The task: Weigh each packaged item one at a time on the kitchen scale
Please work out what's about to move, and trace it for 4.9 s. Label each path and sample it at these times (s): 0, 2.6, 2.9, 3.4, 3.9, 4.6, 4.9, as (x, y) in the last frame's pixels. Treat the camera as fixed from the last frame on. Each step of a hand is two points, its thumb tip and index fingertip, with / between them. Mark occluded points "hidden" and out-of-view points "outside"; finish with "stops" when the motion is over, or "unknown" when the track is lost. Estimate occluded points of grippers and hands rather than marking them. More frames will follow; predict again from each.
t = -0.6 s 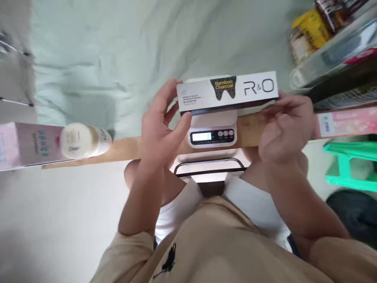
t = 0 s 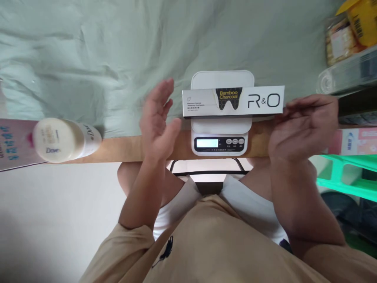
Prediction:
pink toothpaste box: (359, 141) (359, 141) (359, 141) (359, 141) (341, 134) (305, 120) (225, 95)
left hand: (180, 122)/(167, 86) (106, 197)/(81, 183) (192, 229)/(160, 205) (351, 157)/(342, 124) (307, 146)/(318, 123) (306, 184)/(292, 89) (161, 122)/(169, 81)
right hand: (317, 108)/(301, 106) (101, 85)/(98, 95) outside/(351, 159) outside outside outside (278, 122)/(283, 87)

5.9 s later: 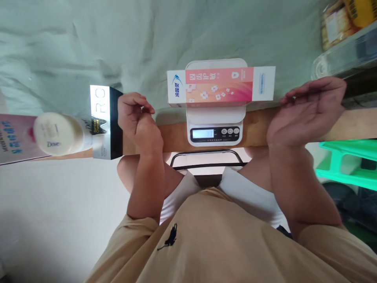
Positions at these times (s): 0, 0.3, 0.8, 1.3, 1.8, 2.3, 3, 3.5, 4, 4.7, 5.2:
pink toothpaste box: (221, 85) (221, 85) (221, 85) (223, 85) (159, 83) (94, 118) (89, 118) stops
dark green pump bottle: (350, 90) (350, 90) (350, 90) (350, 90) (350, 90) (350, 90) (350, 90) (350, 90) outside outside (258, 14)
left hand: (134, 95)/(141, 103) (120, 98)/(142, 108) (145, 98)/(137, 88) (165, 100)/(169, 79) unknown
right hand: (334, 97)/(309, 90) (326, 95)/(309, 90) (314, 96)/(304, 90) (271, 102)/(274, 77) (174, 71)/(153, 42) (89, 69)/(81, 78) (70, 66)/(58, 66) outside (375, 117)/outside (375, 151)/outside (255, 114)/(294, 19)

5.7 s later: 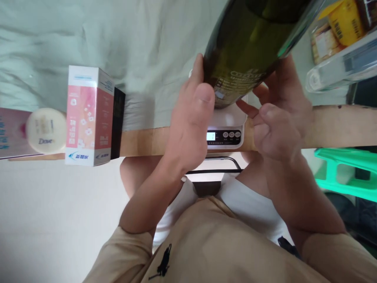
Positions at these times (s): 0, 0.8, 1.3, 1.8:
dark green pump bottle: (250, 46) (238, 54) stops
right hand: (255, 112)/(273, 48) (305, 88)/(300, 80) (299, 86)/(294, 81) (290, 86)/(294, 79)

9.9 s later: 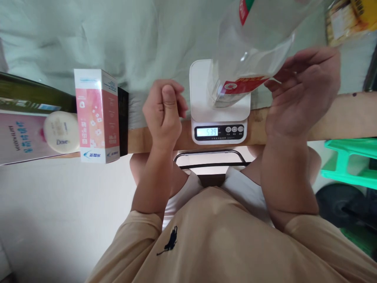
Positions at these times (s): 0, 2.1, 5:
clear bottle with red and green label: (250, 47) outside (26, 82)
left hand: (166, 93)/(181, 94) (167, 135)/(177, 126) unknown
right hand: (302, 72)/(297, 62) outside unknown

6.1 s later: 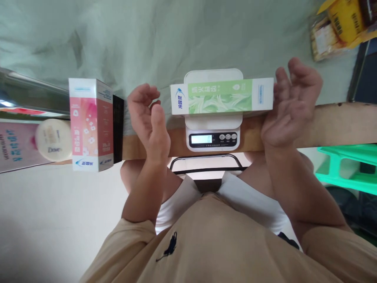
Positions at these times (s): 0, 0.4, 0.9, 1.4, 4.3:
left hand: (153, 105)/(152, 91) (151, 97)/(151, 111) (152, 96)/(157, 105) (156, 120)/(171, 105) outside
right hand: (296, 109)/(291, 72) (305, 103)/(292, 75) (303, 101)/(290, 75) (269, 113)/(269, 91) outside

